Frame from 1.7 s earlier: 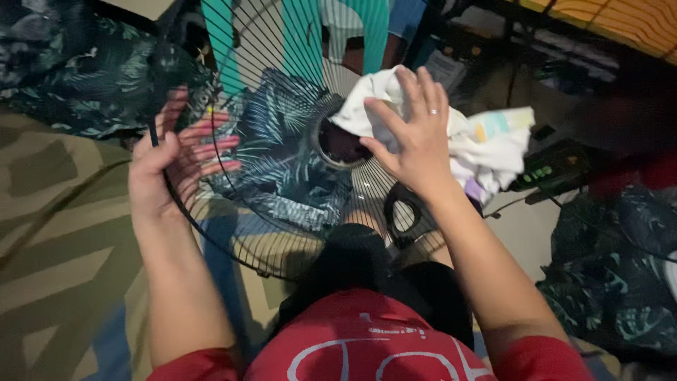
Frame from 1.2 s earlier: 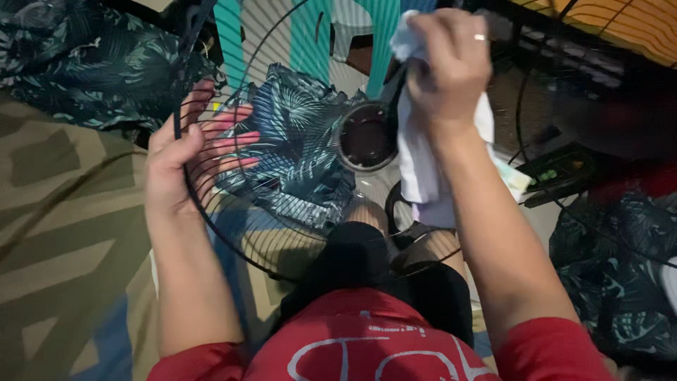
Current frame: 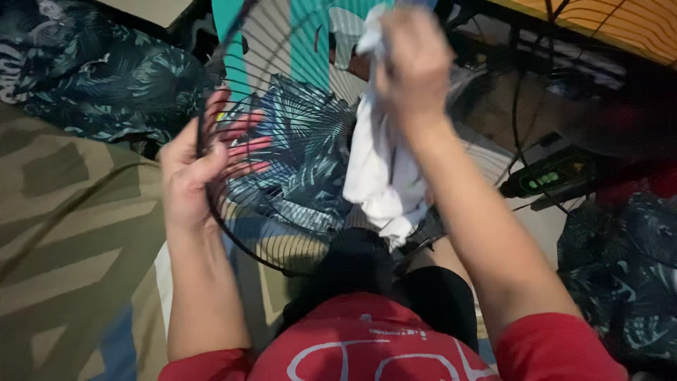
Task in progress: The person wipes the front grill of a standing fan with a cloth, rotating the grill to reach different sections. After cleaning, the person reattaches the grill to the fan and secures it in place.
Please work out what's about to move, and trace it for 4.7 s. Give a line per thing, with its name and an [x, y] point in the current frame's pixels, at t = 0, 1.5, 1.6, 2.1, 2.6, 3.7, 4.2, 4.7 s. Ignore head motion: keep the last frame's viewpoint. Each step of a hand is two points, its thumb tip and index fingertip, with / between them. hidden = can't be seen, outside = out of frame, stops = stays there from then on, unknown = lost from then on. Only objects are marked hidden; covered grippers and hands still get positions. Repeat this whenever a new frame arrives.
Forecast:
black wire front fan grill: [383, 129] [304, 89] [301, 79] [331, 75] [329, 55] [355, 107] [408, 113] [436, 127]
white cloth with colorful print: [386, 153] [389, 117] [371, 135] [281, 165] [331, 114] [522, 185] [596, 218] outside
left hand: [220, 141]/[221, 93] [147, 169]/[114, 117] [150, 161]/[112, 114] [202, 134]/[170, 93] [203, 133]/[167, 91] [300, 154]/[324, 163] [294, 144]/[301, 173] [276, 133]/[289, 167]
right hand: [380, 60]/[380, 29] [409, 99]/[417, 73] [385, 148]/[388, 118] [325, 167]/[317, 140] [350, 118]/[347, 104] [569, 183]/[553, 144] [617, 212]/[620, 209] outside

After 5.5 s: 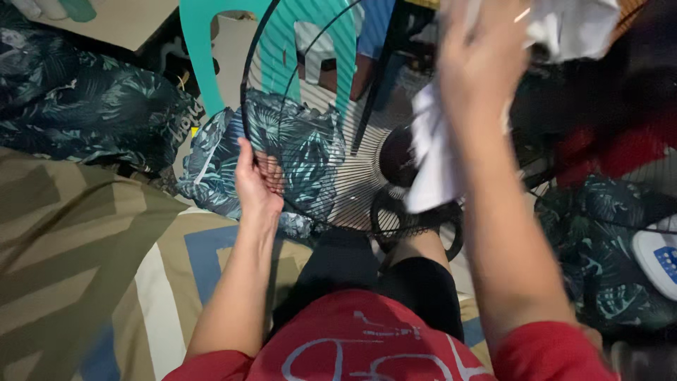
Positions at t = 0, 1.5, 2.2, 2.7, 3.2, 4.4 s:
black wire front fan grill: [404, 151] [334, 85] [262, 29] [340, 45] [434, 144] [557, 150]
white cloth with colorful print: [455, 116] [446, 167] [293, 164] [247, 166] stops
left hand: [235, 137]/[255, 169] [178, 133]/[207, 162] [191, 134]/[219, 161] [249, 142]/[275, 151] [279, 85]/[295, 75] [416, 119]/[426, 114]
right hand: [464, 18]/[464, 24] [504, 126]/[475, 113] [344, 120]/[316, 129] [516, 143]/[468, 163] [665, 194]/[604, 228] outside

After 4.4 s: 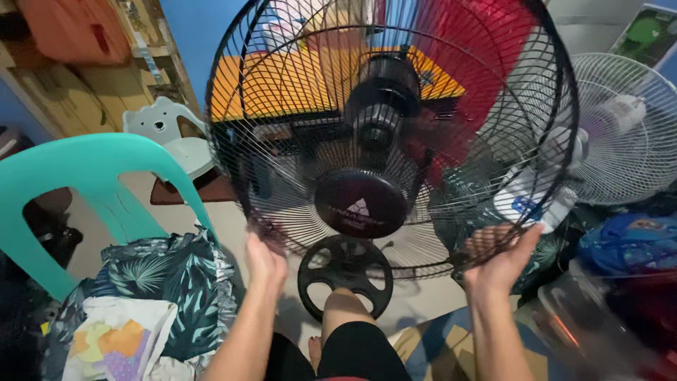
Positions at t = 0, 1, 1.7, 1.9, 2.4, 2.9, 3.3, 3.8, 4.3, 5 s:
black wire front fan grill: [361, 201] [384, 185] [392, 180] [391, 181] [389, 179] [385, 181] [385, 183] [404, 172] [410, 170] [417, 166]
left hand: [255, 221]/[261, 214] [263, 183]/[248, 163] [275, 178]/[261, 159] [276, 177]/[260, 156] [272, 176]/[258, 156] [271, 180]/[255, 160] [272, 179]/[255, 160] [288, 181]/[269, 164] [291, 182]/[268, 165] [296, 183]/[274, 164]
right hand: [548, 229]/[509, 249] [563, 191]/[545, 176] [564, 183]/[549, 169] [559, 186]/[546, 170] [561, 183]/[546, 168] [556, 185]/[544, 170] [555, 185]/[543, 167] [565, 166]/[549, 149] [560, 155]/[542, 137] [349, 204]/[391, 163]

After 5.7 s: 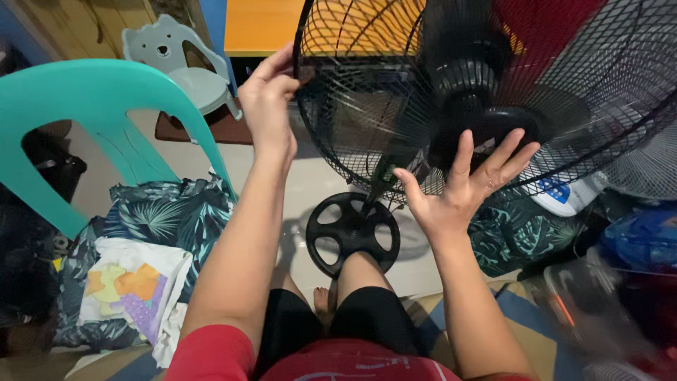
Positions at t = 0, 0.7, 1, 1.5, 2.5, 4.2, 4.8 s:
black wire front fan grill: [484, 135] [477, 138] [475, 139] [471, 140] [464, 135] [423, 115] [423, 114]
left hand: [293, 80]/[291, 44] [278, 48]/[270, 31] [283, 58]/[278, 36] [353, 95]/[278, 41] [337, 84]/[274, 42] [646, 75]/[639, 31] [638, 73]/[622, 41]
right hand: [398, 171]/[466, 134] [394, 173]/[458, 136] [392, 173]/[456, 133] [385, 175]/[447, 137] [383, 169]/[445, 131] [628, 87]/[664, 68] [640, 91]/[658, 48]

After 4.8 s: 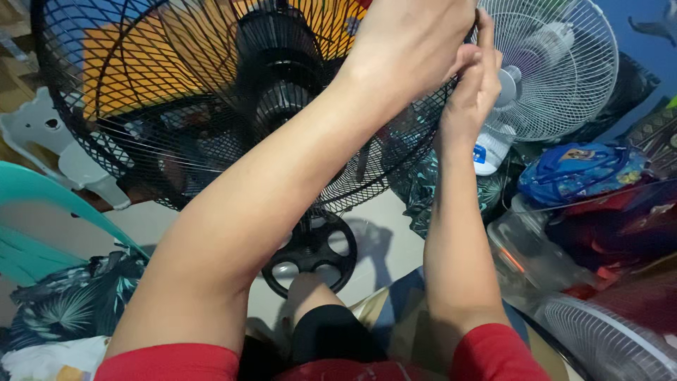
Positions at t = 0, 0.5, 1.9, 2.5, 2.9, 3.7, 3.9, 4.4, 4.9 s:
black wire front fan grill: [288, 132] [286, 130] [277, 136] [273, 129] [284, 115] [312, 131] [303, 130] [322, 109] [324, 111]
left hand: [467, 48]/[440, 20] [461, 44]/[445, 22] [452, 42]/[444, 8] unknown
right hand: [475, 65]/[485, 17] [469, 54]/[474, 10] [480, 19]/[459, 25] [488, 42]/[490, 5] [400, 137]/[460, 85] [405, 173]/[431, 157] [386, 183]/[410, 165] [344, 180]/[334, 180] [339, 182]/[334, 176]

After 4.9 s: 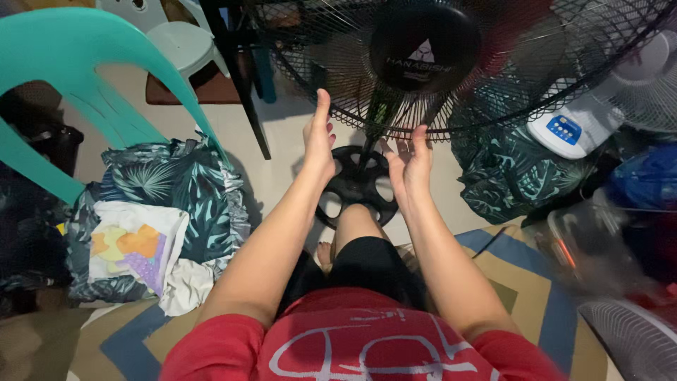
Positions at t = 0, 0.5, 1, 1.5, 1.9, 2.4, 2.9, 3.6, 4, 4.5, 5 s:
black wire front fan grill: [425, 48] [417, 49] [415, 58] [405, 62] [385, 70] [381, 71] [394, 76] [387, 80] [373, 82] [379, 83] [418, 68]
left hand: [322, 97]/[333, 115] [315, 95]/[327, 107] [315, 98]/[324, 108] [330, 122]/[337, 110] [360, 136]/[358, 126] [359, 136]/[356, 126] [369, 139]/[357, 120] [367, 142]/[364, 129] [358, 136]/[360, 127] [360, 134]/[363, 127] [402, 158]/[400, 152]
right hand: [423, 129]/[414, 123] [416, 130]/[413, 125] [412, 135]/[416, 131] [411, 140]/[410, 130] [423, 153]/[424, 144] [473, 146]/[479, 126] [482, 141]/[478, 137] [485, 145]/[480, 128] [443, 87]/[440, 73] [389, 154]/[384, 153] [388, 172]/[386, 170]

